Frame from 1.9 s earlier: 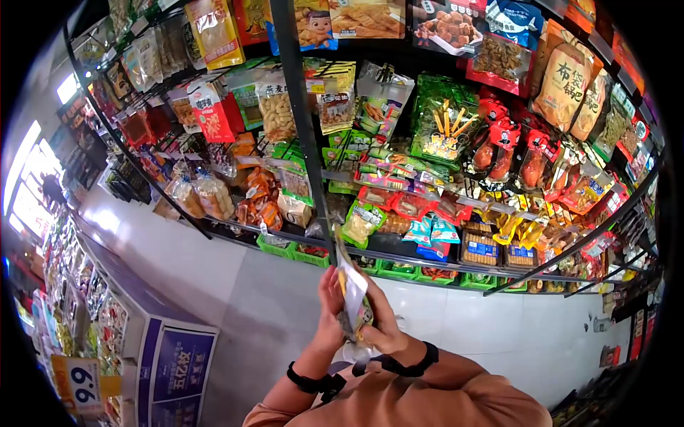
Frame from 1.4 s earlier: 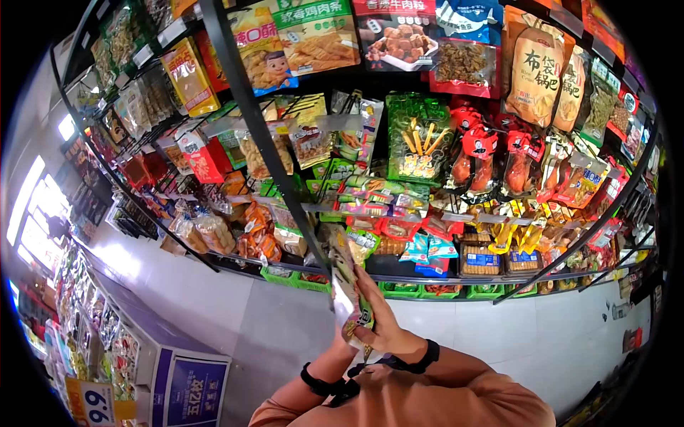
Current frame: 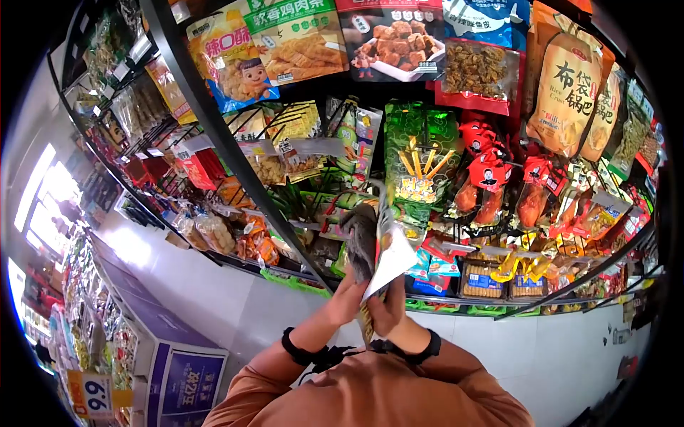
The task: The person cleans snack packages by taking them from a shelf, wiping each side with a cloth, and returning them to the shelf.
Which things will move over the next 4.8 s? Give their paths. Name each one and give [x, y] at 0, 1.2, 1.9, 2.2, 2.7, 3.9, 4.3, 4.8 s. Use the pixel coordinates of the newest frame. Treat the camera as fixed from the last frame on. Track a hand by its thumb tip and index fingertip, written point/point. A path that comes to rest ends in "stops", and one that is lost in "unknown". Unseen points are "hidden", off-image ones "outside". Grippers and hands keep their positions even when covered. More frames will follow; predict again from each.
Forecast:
gray cleaning cloth: [360, 237] [390, 255] [456, 278] [335, 263] [292, 248] [268, 269] [274, 268] [283, 253]
silver and green snack pouch: [385, 254] [399, 304] [465, 298] [385, 279] [384, 226] [380, 211] stops
silver and green snack pouch: [355, 139] [355, 139] [355, 139] [355, 139] [355, 139] [372, 144] [326, 154] [309, 191]
left hand: [369, 283]/[377, 251] [376, 298]/[397, 266] [452, 324]/[454, 288] [364, 262]/[362, 254] [289, 241]/[292, 239] [265, 264]/[270, 265] [270, 261]/[274, 264] [280, 245]/[287, 247]
right hand: [370, 292]/[390, 246] [384, 320]/[390, 272] [426, 301]/[425, 275] [412, 275]/[406, 256] [409, 231]/[406, 230] [385, 139]/[390, 136] [343, 129]/[336, 130] [322, 189]/[320, 187]

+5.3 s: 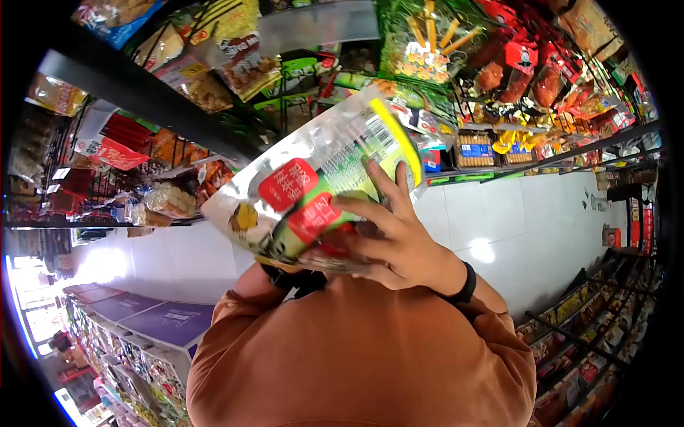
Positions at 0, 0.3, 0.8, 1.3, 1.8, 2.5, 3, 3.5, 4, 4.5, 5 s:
gray cleaning cloth: [375, 172] [445, 153] [544, 133] [577, 185] [580, 164] [579, 131] [568, 196] [510, 79] [517, 136] [561, 164] [583, 144]
silver and green snack pouch: [315, 187] [408, 212] [576, 166] [598, 181] [592, 177] [574, 173] [586, 152] [523, 171] [540, 154] [501, 150] [562, 186]
left hand: [341, 179]/[350, 172] [418, 185]/[425, 179] [546, 165]/[546, 141] [570, 223]/[571, 200] [580, 202]/[577, 175] [585, 164]/[576, 167] [559, 249]/[542, 218] [532, 127]/[511, 136] [524, 200]/[493, 212] [553, 236]/[564, 186] [579, 202]/[576, 160]
right hand: [354, 273]/[340, 235] [440, 231]/[454, 152] [556, 157]/[536, 126] [584, 169]/[574, 139] [566, 161]/[554, 137] [566, 173]/[550, 155] [564, 184]/[553, 155] [491, 199]/[493, 152] [497, 197]/[515, 148] [542, 198]/[509, 154] [547, 233]/[574, 182]

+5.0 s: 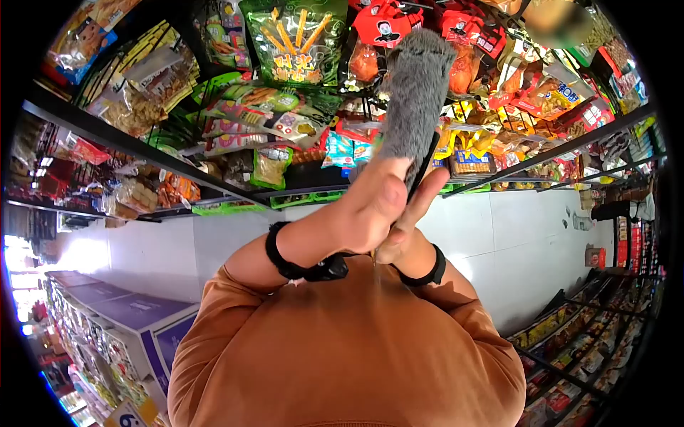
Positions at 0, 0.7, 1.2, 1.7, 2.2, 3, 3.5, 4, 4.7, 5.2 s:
gray cleaning cloth: [415, 96] [419, 149] [259, 110] [211, 99] [265, 63] [321, 43] [319, 102] [299, 80] [434, 93] [522, 181]
silver and green snack pouch: [423, 171] [400, 222] [285, 162] [252, 137] [275, 166] [321, 140] [370, 97] [279, 152] [438, 195] [542, 226]
left hand: [392, 179]/[432, 128] [424, 234]/[443, 174] [263, 135]/[260, 138] [197, 121]/[223, 114] [232, 97]/[287, 72] [267, 71]/[323, 57] [320, 175]/[347, 132] [290, 159]/[323, 165] [433, 126]/[447, 134] [510, 226]/[516, 200]
right hand: [379, 233]/[432, 162] [463, 137]/[481, 81] [344, 129]/[343, 88] [257, 147]/[266, 105] [364, 263]/[278, 108] [312, 223]/[317, 107] [444, 124]/[421, 67] [265, 185]/[325, 56] [485, 225]/[466, 127] [543, 224]/[533, 163]

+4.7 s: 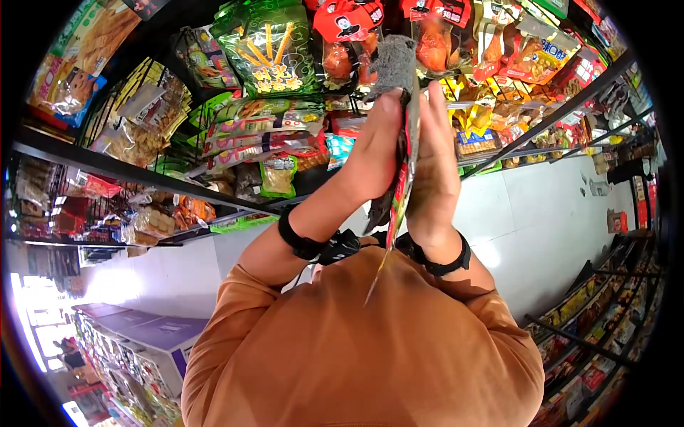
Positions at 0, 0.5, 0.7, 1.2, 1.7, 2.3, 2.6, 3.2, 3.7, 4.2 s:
gray cleaning cloth: [392, 73] [510, 144] [519, 161] [433, 104] [354, 87] [310, 131] [293, 147] [214, 221] [201, 225] [180, 225]
silver and green snack pouch: [404, 171] [583, 204] [576, 186] [500, 171] [355, 134] [199, 179] [203, 161] [161, 174] [145, 168] [156, 152]
left hand: [396, 105]/[417, 111] [503, 194]/[510, 167] [512, 225]/[525, 186] [454, 141]/[447, 107] [388, 164]/[385, 112] [332, 222]/[321, 150] [307, 215]/[297, 152] [208, 220]/[205, 212] [193, 225]/[194, 220] [175, 224]/[175, 220]
right hand: [457, 192]/[426, 97] [542, 187]/[519, 124] [547, 196]/[522, 142] [496, 188]/[466, 136] [429, 164]/[404, 117] [336, 158]/[323, 119] [329, 134]/[329, 111] [272, 135]/[268, 137] [250, 135]/[243, 135] [241, 119]/[236, 120]

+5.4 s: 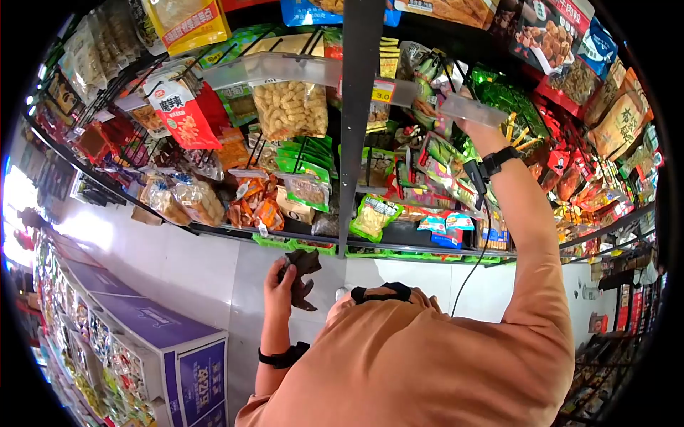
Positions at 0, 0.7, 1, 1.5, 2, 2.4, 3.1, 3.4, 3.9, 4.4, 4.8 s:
gray cleaning cloth: [301, 269] [330, 264] [337, 265] [420, 244] [501, 263] [536, 278] [474, 335] [402, 356] [425, 380] [484, 312] [551, 268]
silver and green snack pouch: [433, 83] [448, 140] [459, 194] [466, 280] [498, 312] [538, 290] [515, 330] [454, 359] [479, 358] [508, 293] [553, 262]
left hand: [293, 264]/[290, 257] [322, 256]/[320, 250] [330, 256]/[327, 248] [416, 263]/[418, 241] [499, 284]/[496, 269] [530, 302]/[536, 286] [474, 371]/[479, 357] [408, 395]/[422, 359] [429, 424]/[449, 391] [485, 361]/[494, 333] [550, 310]/[556, 281]
right hand: [458, 85]/[452, 81] [477, 153]/[483, 151] [478, 214]/[490, 219] [487, 292]/[502, 294] [527, 328]/[535, 303] [549, 309]/[540, 288] [538, 361]/[483, 361] [463, 408]/[415, 396] [468, 415]/[428, 393] [518, 346]/[487, 327] [564, 296]/[533, 287]

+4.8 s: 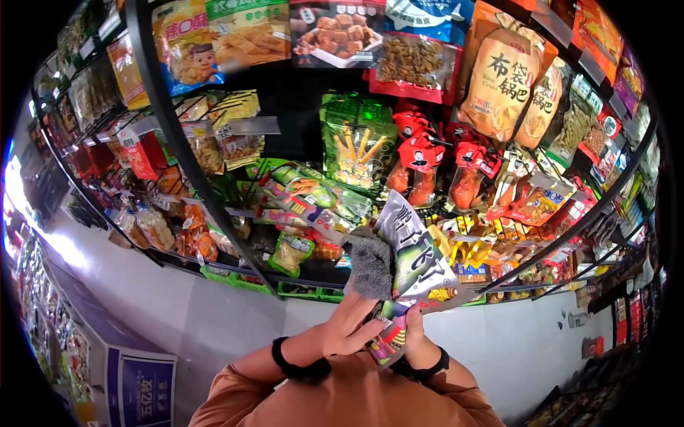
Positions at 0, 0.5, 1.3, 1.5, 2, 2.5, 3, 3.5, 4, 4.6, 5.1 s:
gray cleaning cloth: [370, 265] [398, 234] [247, 252] [234, 253] [337, 285] [450, 306] [398, 297] [285, 285] [256, 285] [337, 296] [433, 298]
silver and green snack pouch: [415, 269] [430, 258] [283, 263] [289, 283] [386, 311] [474, 330] [447, 326] [330, 301] [298, 307] [365, 327] [459, 337]
left hand: [379, 320]/[389, 284] [404, 295]/[413, 260] [236, 295]/[260, 263] [222, 297]/[248, 279] [320, 330]/[344, 299] [436, 359]/[449, 330] [389, 339]/[394, 311] [269, 312]/[292, 280] [235, 314]/[257, 286] [312, 328]/[337, 294] [417, 335]/[428, 308]
right hand: [416, 307]/[372, 295] [432, 294]/[387, 274] [257, 303]/[260, 279] [251, 323]/[257, 300] [364, 334]/[344, 315] [462, 367]/[411, 338] [435, 364]/[390, 322] [307, 342]/[324, 292] [267, 347]/[292, 302] [332, 365]/[359, 312] [441, 367]/[399, 329]

